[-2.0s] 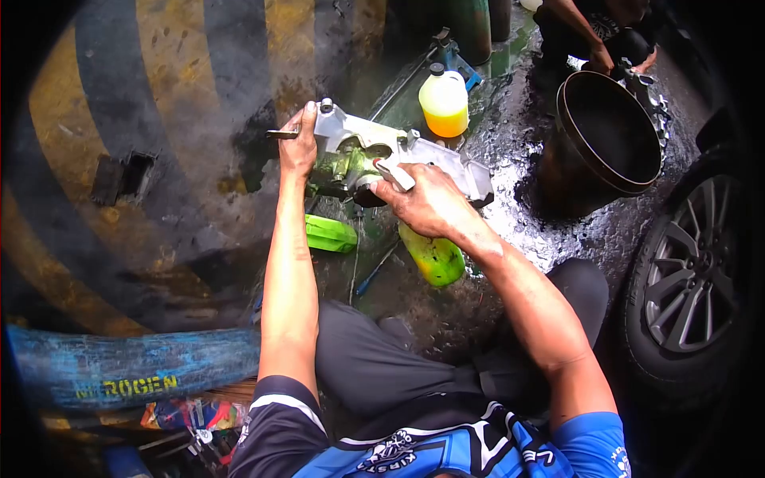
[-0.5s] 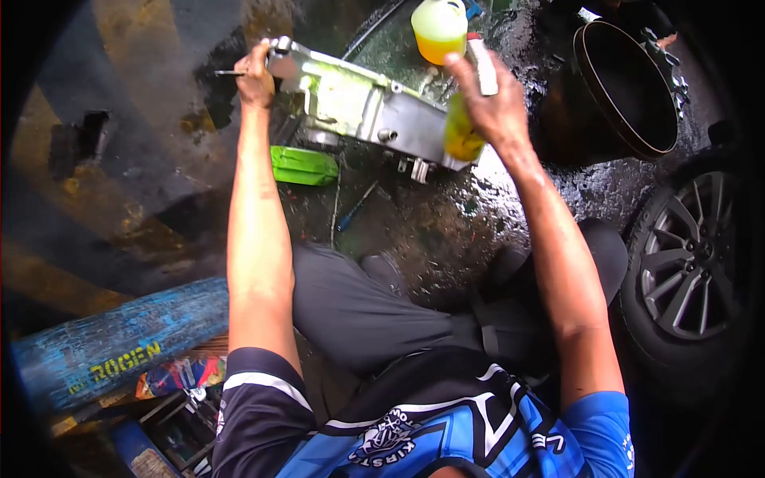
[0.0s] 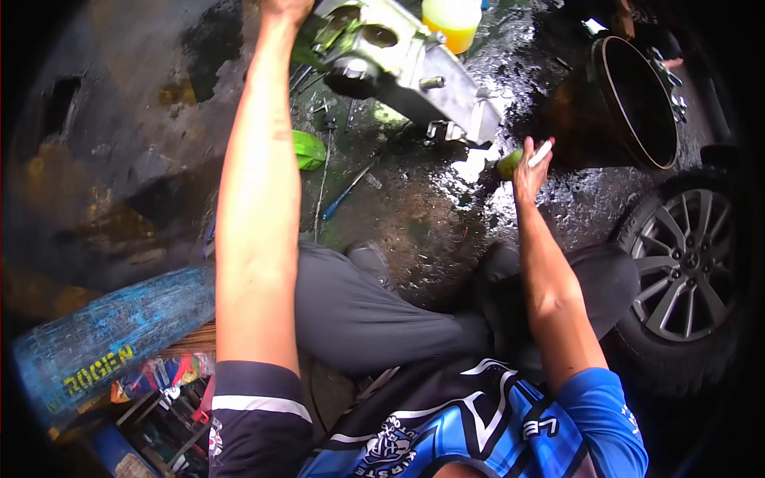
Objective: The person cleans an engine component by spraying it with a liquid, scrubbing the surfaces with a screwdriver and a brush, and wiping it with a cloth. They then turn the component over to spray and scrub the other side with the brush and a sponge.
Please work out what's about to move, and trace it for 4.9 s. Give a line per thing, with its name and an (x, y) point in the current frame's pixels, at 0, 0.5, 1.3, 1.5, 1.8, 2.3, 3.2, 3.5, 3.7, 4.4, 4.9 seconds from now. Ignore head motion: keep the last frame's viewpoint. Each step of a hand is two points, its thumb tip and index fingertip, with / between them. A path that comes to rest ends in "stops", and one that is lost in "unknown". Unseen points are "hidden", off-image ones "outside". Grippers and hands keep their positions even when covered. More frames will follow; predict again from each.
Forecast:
silver metal engine cover: (400, 66) (417, 74) (391, 73) (386, 85) (393, 95) (393, 97) (406, 96) stops
blue-handled screwdriver: (342, 197) (356, 176) (433, 130) (595, 27) (567, 45) (563, 44) (613, 47) (607, 54) (613, 55) (599, 55) (614, 60)
left hand: outside outside outside (303, 1)/(307, 1) (321, 11)/(329, 9) (328, 16)/(337, 2) outside/(355, 21) outside/(354, 15) (344, 1)/(350, 9) (343, 2)/(348, 5) outside/(348, 5)
right hand: (527, 139)/(548, 141) (347, 210)/(337, 191) (374, 128)/(403, 140) (506, 6)/(505, 44) (465, 11)/(460, 53) (487, 20)/(488, 19) (524, 24)/(525, 69) (534, 35)/(534, 75) (544, 35)/(543, 73) (564, 41)/(554, 65) (561, 42)/(550, 65)

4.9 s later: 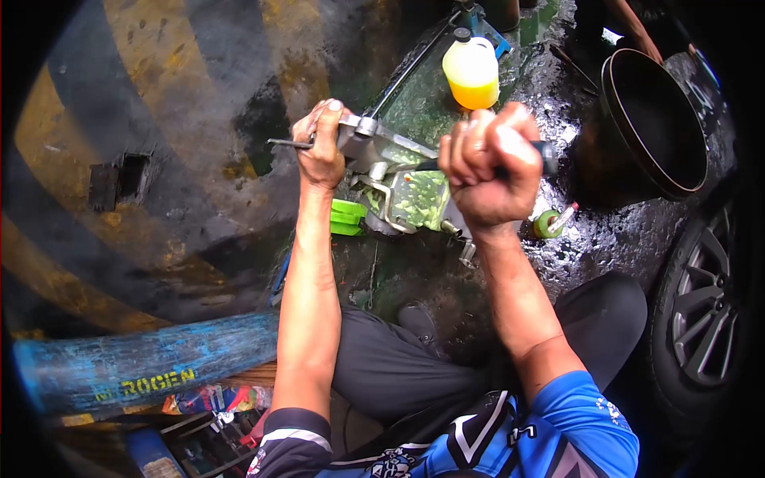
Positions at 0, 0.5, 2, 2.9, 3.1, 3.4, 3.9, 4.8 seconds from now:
silver metal engine cover: (406, 185) (406, 184) (426, 195) (419, 193) (419, 192) (417, 193) (427, 153) (402, 150)
blue-handled screwdriver: (496, 161) (499, 154) (481, 129) (479, 132) (476, 134) (479, 132) (589, 135) (435, 114)
left hand: (333, 108)/(346, 113) (334, 105)/(345, 116) (329, 114)/(345, 133) (317, 116)/(339, 130) (318, 115)/(338, 130) (315, 118)/(334, 126) (326, 84)/(329, 69) (339, 56)/(339, 78)
right hand: (493, 129)/(493, 154) (502, 114)/(500, 145) (511, 76)/(495, 102) (508, 80)/(497, 102) (515, 81)/(495, 108) (516, 81)/(502, 105) (616, 95)/(606, 109) (461, 92)/(463, 78)

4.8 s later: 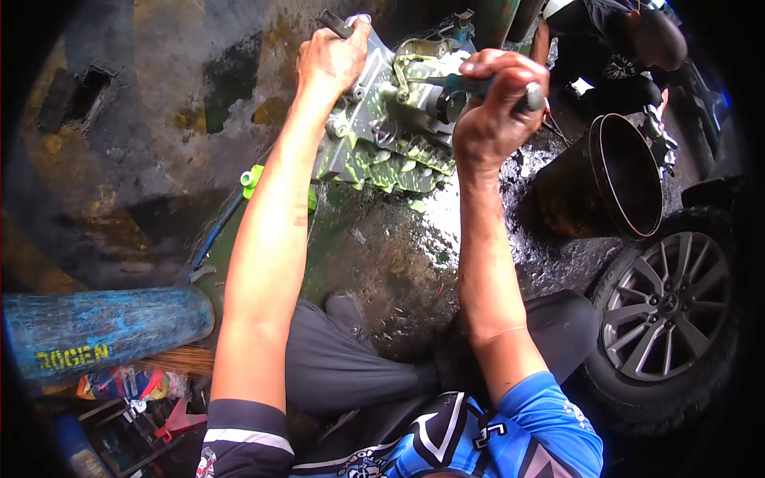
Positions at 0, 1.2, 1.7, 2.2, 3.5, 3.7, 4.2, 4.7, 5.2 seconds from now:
silver metal engine cover: (388, 125) (371, 119) (369, 112) (361, 114) (362, 117) (356, 118) (360, 119) (374, 111) (368, 123)
blue-handled screwdriver: (476, 86) (396, 127) (435, 94) (428, 84) (392, 115) (365, 127) (358, 115) (429, 109) (435, 99)
left hand: (367, 19)/(348, 42) (349, 22)/(340, 27) (343, 22)/(335, 29) (333, 28)/(332, 28) (339, 22)/(332, 30) (336, 24)/(329, 32) (342, 22)/(335, 23) (347, 23)/(344, 19) (352, 24)/(349, 18)
right hand: (513, 75)/(504, 68) (385, 125)/(385, 94) (429, 103)/(429, 82) (420, 97)/(419, 78) (380, 120)/(373, 92) (366, 130)/(348, 98) (352, 116)/(340, 87) (413, 117)/(411, 87) (422, 106)/(425, 84)

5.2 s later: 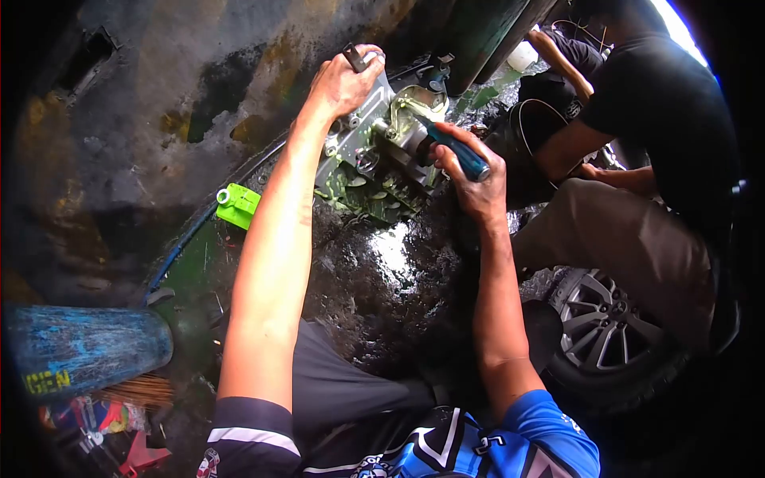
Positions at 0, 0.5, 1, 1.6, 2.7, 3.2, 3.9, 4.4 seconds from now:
silver metal engine cover: (377, 155) (380, 152) (382, 141) (373, 140) (368, 141) (377, 137) (372, 145) (378, 137)
blue-handled screwdriver: (452, 146) (469, 147) (459, 158) (448, 168) (448, 167) (459, 163) (452, 170) (447, 163)
left hand: (383, 62)/(376, 54) (381, 60)/(372, 55) (382, 61)/(374, 54) (375, 60)/(376, 57) (360, 58)/(361, 57) (370, 56)/(370, 56) stops
right hand: (443, 150)/(444, 131) (457, 145)/(460, 130) (447, 152)/(451, 135) (435, 168)/(443, 148) (438, 165)/(442, 145) (448, 160)/(452, 142) (438, 169)/(441, 148) (436, 158)/(445, 140)

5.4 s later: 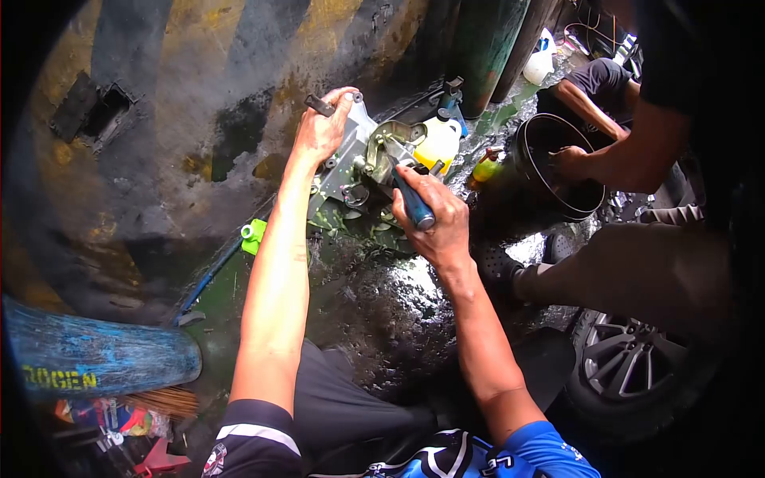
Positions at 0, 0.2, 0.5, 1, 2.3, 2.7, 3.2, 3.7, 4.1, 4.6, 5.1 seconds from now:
silver metal engine cover: (368, 177) (364, 177) (366, 182) (369, 192) (368, 184) (388, 185) (387, 181) (388, 177) (401, 179) (390, 182) (377, 202)
blue-handled screwdriver: (408, 195) (417, 195) (412, 190) (437, 181) (425, 182) (427, 190) (455, 174) (459, 184) (457, 198) (502, 183) (419, 224)
left hand: (352, 95)/(353, 92) (351, 96)/(353, 94) (348, 96)/(350, 93) (349, 97)/(353, 92) (358, 100)/(353, 100) (384, 95)/(366, 97) (384, 96)/(374, 93) (381, 99)/(377, 91) (381, 94)/(382, 86) (359, 95)/(362, 92) (346, 105)/(355, 122)
right hand: (403, 196)/(409, 173) (406, 196)/(413, 171) (404, 190)/(412, 167) (429, 180)/(433, 165) (412, 183)/(417, 161) (410, 185)/(417, 162) (449, 178)/(451, 158) (443, 183)/(450, 165) (444, 196)/(448, 173) (501, 190)/(498, 168) (426, 240)/(420, 214)

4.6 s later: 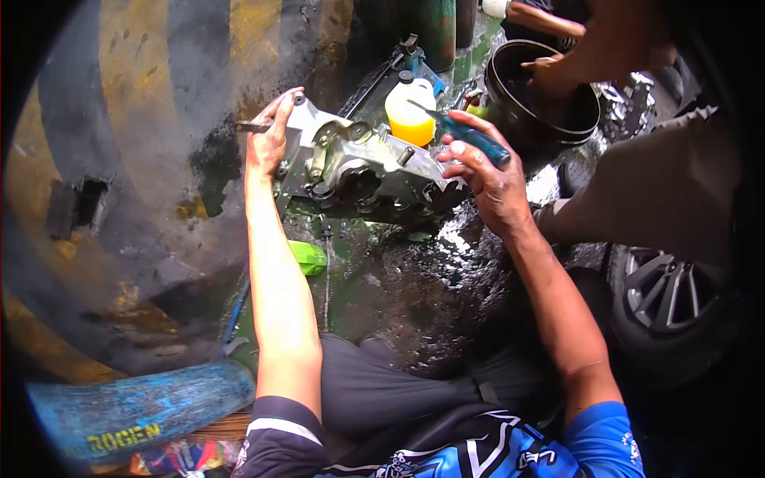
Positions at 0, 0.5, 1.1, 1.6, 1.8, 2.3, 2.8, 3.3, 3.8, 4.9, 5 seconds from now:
silver metal engine cover: (359, 167) (352, 192) (347, 189) (346, 187) (346, 188) (364, 181) (378, 194) (390, 196) (385, 181) (392, 174) (393, 173)
blue-handled screwdriver: (464, 133) (397, 201) (382, 180) (381, 183) (381, 184) (402, 176) (416, 181) (499, 137) (494, 106) (442, 173) (442, 173)
left hand: (294, 96)/(300, 90) (285, 111)/(304, 122) (290, 110)/(308, 125) (292, 108)/(308, 123) (294, 111)/(309, 124) (311, 100)/(326, 117) (322, 99)/(330, 108) (308, 102)/(319, 113) (312, 93)/(320, 102) (334, 84)/(339, 97) (332, 85)/(338, 100)
right hand: (462, 142)/(456, 117) (405, 217)/(392, 191) (399, 199)/(389, 183) (397, 211)/(386, 187) (397, 212)/(386, 187) (415, 201)/(405, 178) (426, 199)/(420, 179) (493, 155)/(496, 141) (502, 131)/(505, 120) (592, 79)/(583, 81) (568, 77)/(567, 79)

